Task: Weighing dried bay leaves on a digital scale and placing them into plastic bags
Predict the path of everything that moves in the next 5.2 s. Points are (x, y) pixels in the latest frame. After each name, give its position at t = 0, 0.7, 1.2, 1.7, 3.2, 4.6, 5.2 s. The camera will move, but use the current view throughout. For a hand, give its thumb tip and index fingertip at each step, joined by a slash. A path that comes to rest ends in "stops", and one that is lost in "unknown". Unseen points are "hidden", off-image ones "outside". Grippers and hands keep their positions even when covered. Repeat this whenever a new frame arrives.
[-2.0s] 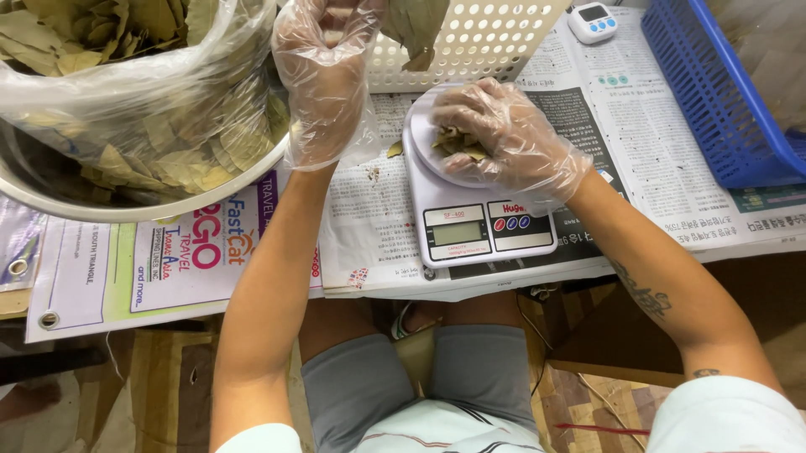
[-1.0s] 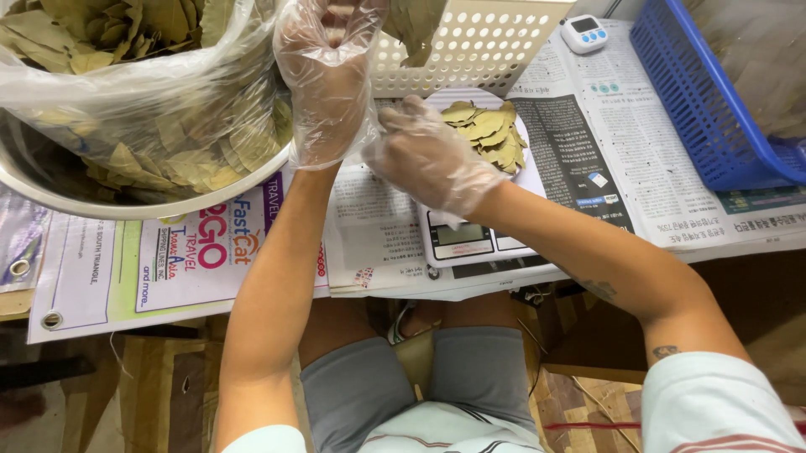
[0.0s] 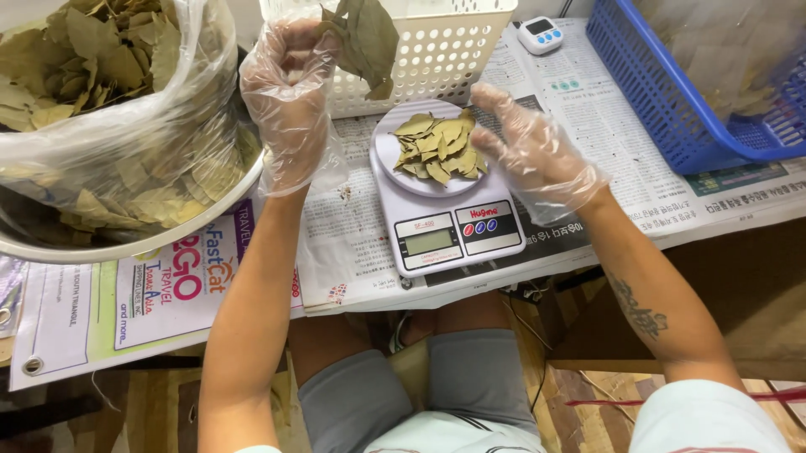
small clear bag filled with bay leaves: (368, 43) (369, 47) (367, 47) (378, 49) (383, 52) stops
small pile of dried bay leaves: (438, 147) (438, 147) (416, 148) (433, 153) stops
left hand: (343, 40)/(329, 29) (345, 43)/(332, 33) (344, 47)/(331, 36) (353, 61)/(343, 43) (391, 106)/(378, 34) (388, 101)/(375, 56) (387, 97)/(371, 43)
right hand: (478, 134)/(468, 89) (417, 178)/(392, 123) (395, 165)/(386, 120) (438, 39)/(443, 8) (388, 19)/outside (414, 37)/(381, 20) (416, 44)/(375, 36)

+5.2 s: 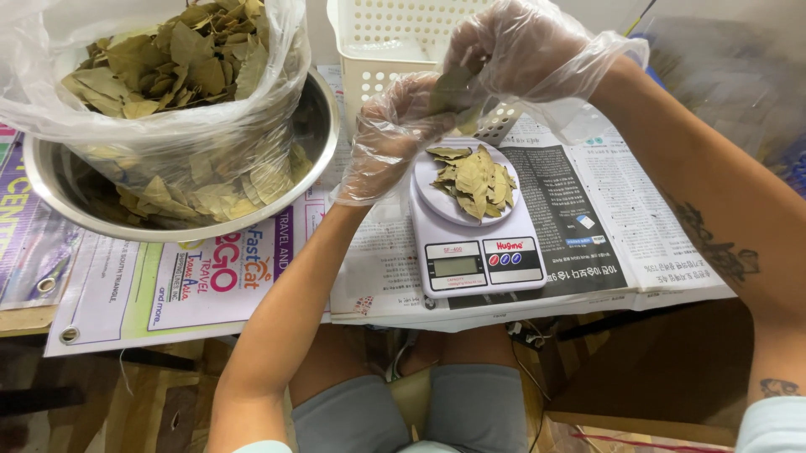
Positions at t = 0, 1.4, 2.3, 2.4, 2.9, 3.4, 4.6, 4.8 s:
small clear bag filled with bay leaves: (457, 93) (551, 109) (780, 136) (801, 145) outside (790, 180) outside outside
left hand: (453, 130)/(448, 83) (519, 148)/(547, 91) (763, 144)/(745, 128) (775, 127)/(743, 123) outside (781, 156)/(785, 162) (495, 145)/(503, 136) (447, 183)/(457, 173)
right hand: (482, 88)/(448, 77) (564, 111)/(570, 99) (755, 187)/(770, 181) (771, 190)/(791, 188) outside outside (540, 281)/(536, 250) (506, 308)/(497, 257)

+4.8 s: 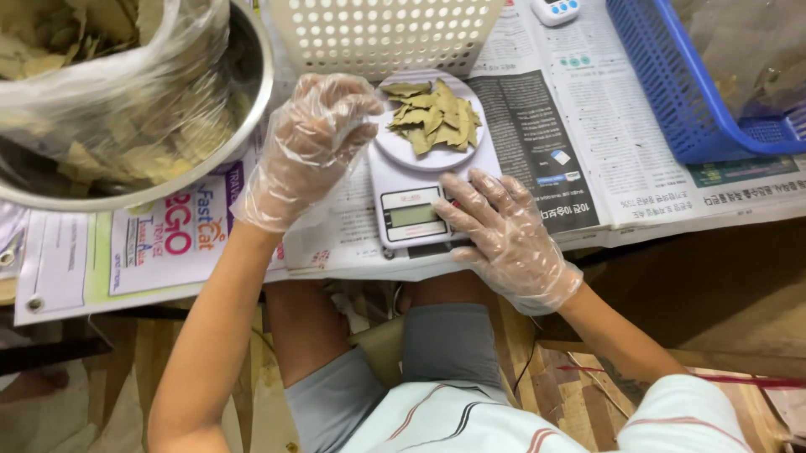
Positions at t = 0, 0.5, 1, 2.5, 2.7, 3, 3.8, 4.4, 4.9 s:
small clear plastic bag: hidden hidden hidden outside outside outside outside (387, 14) (364, 10)
single dried bay leaf: (458, 214) (458, 240) hidden hidden hidden hidden hidden hidden hidden
left hand: (376, 123)/(380, 110) (412, 141)/(411, 136) (398, 40)/(404, 24) (409, 80)/(414, 70) (407, 82)/(416, 66) (394, 63)/(400, 42) outside (373, 13)/outside (380, 40)/outside
right hand: (448, 251)/(437, 199) (452, 245)/(436, 232) (481, 132)/(470, 120) outside unknown

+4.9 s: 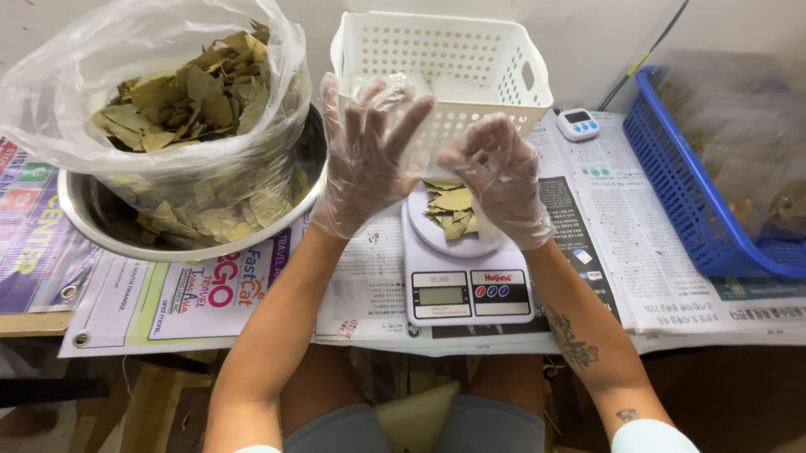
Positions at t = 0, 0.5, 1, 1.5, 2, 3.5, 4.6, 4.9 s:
small clear plastic bag: (422, 126) (406, 113) (407, 117) (411, 133) (417, 151) (412, 127) (421, 127) (423, 129)
left hand: (427, 142)/(429, 99) (366, 122)/(416, 95) (373, 134)/(402, 85) (402, 128)/(433, 104) (460, 165)/(468, 132) (423, 138)/(436, 89) (400, 137)/(399, 84) (410, 135)/(388, 102)
right hand: (440, 160)/(465, 149) (446, 143)/(434, 126) (438, 145)/(437, 105) (449, 146)/(424, 128) (503, 107)/(416, 121) (448, 152)/(431, 150) (437, 226)/(436, 174) (444, 215)/(444, 177)

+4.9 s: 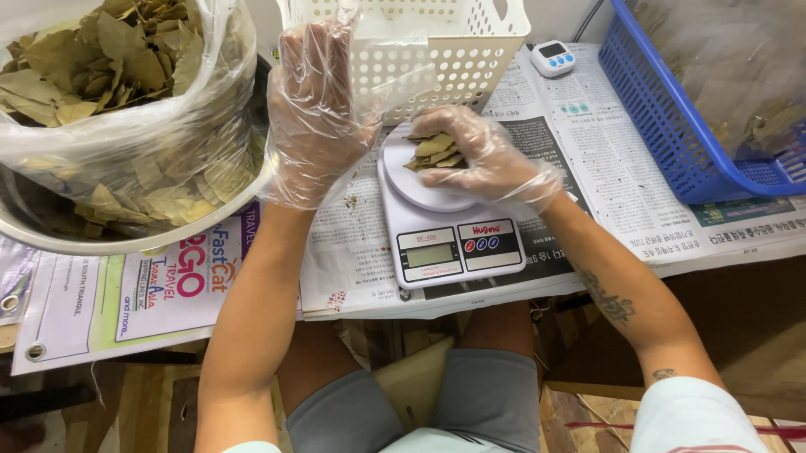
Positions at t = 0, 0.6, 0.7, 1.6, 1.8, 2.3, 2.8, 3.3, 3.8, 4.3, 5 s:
small clear plastic bag: (388, 76) (387, 76) (387, 72) (384, 70) (385, 68) (397, 72) (419, 86) (426, 80) (426, 83) (420, 86) (368, 60)
small bunch of dried bay leaves: hidden hidden hidden (425, 128) (436, 99) (482, 68) (483, 96) (467, 66) (441, 84) (425, 94) (384, 71)
left hand: (375, 87)/(341, 42) (376, 81)/(343, 38) (374, 81)/(343, 37) (359, 74)/(348, 37) (361, 77)/(351, 31) (367, 80)/(361, 41) (389, 101)/(391, 52) (405, 117)/(396, 63) (421, 117)/(390, 62) (435, 122)/(396, 40) (395, 85)/(349, 1)
right hand: (420, 174)/(417, 130) (469, 134)/(433, 114) (469, 151)/(424, 118) (430, 124)/(425, 118) (442, 97)/(440, 85) (492, 74)/(488, 59) (479, 89)/(471, 80) (478, 55)/(481, 36) (468, 76)/(472, 71) (458, 64)/(473, 44) (482, 42)/(483, 22)

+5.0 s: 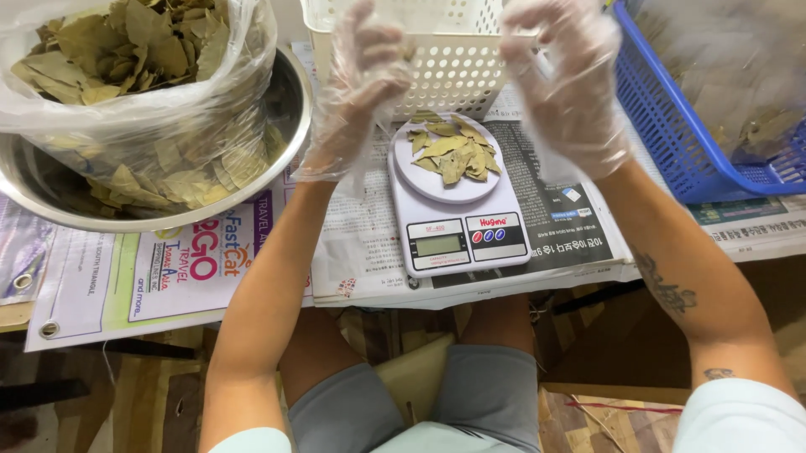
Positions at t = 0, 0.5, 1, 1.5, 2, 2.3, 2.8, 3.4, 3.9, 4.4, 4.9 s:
small clear plastic bag: (384, 57) (375, 51) (382, 59) (383, 63) (386, 65) (397, 68) (399, 73) (400, 73) (399, 74) (399, 101) (391, 96)
small pile of dried bay leaves: (455, 151) (436, 154) (444, 154) (433, 151) (435, 151) (429, 155) (436, 158) (440, 157) (441, 152) (438, 140) (442, 156)
small bunch of dried bay leaves: (398, 68) (370, 51) (377, 59) (378, 63) (382, 67) (391, 72) (396, 75) (398, 76) (397, 78) (394, 119) (389, 103)
small bunch of dried bay leaves: hidden hidden hidden hidden hidden hidden hidden hidden hidden (459, 130) (487, 104)
left hand: (409, 81)/outside (397, 74)/(355, 4) (403, 79)/(365, 6) (408, 85)/(394, 42) (411, 92)/(380, 13) (417, 99)/(394, 23) (422, 102)/(403, 29) (421, 108)/(406, 29) (425, 106)/(408, 28) (409, 97)/(433, 63) (378, 75)/(420, 56)
right hand: (497, 40)/(498, 21) (422, 183)/(416, 150) (423, 159)/(427, 154) (440, 190)/(418, 144) (444, 165)/(426, 125) (423, 175)/(425, 155) (422, 170)/(421, 153) (470, 191)/(419, 146) (468, 187)/(431, 137) (468, 142)/(452, 131) (494, 99)/(489, 94)

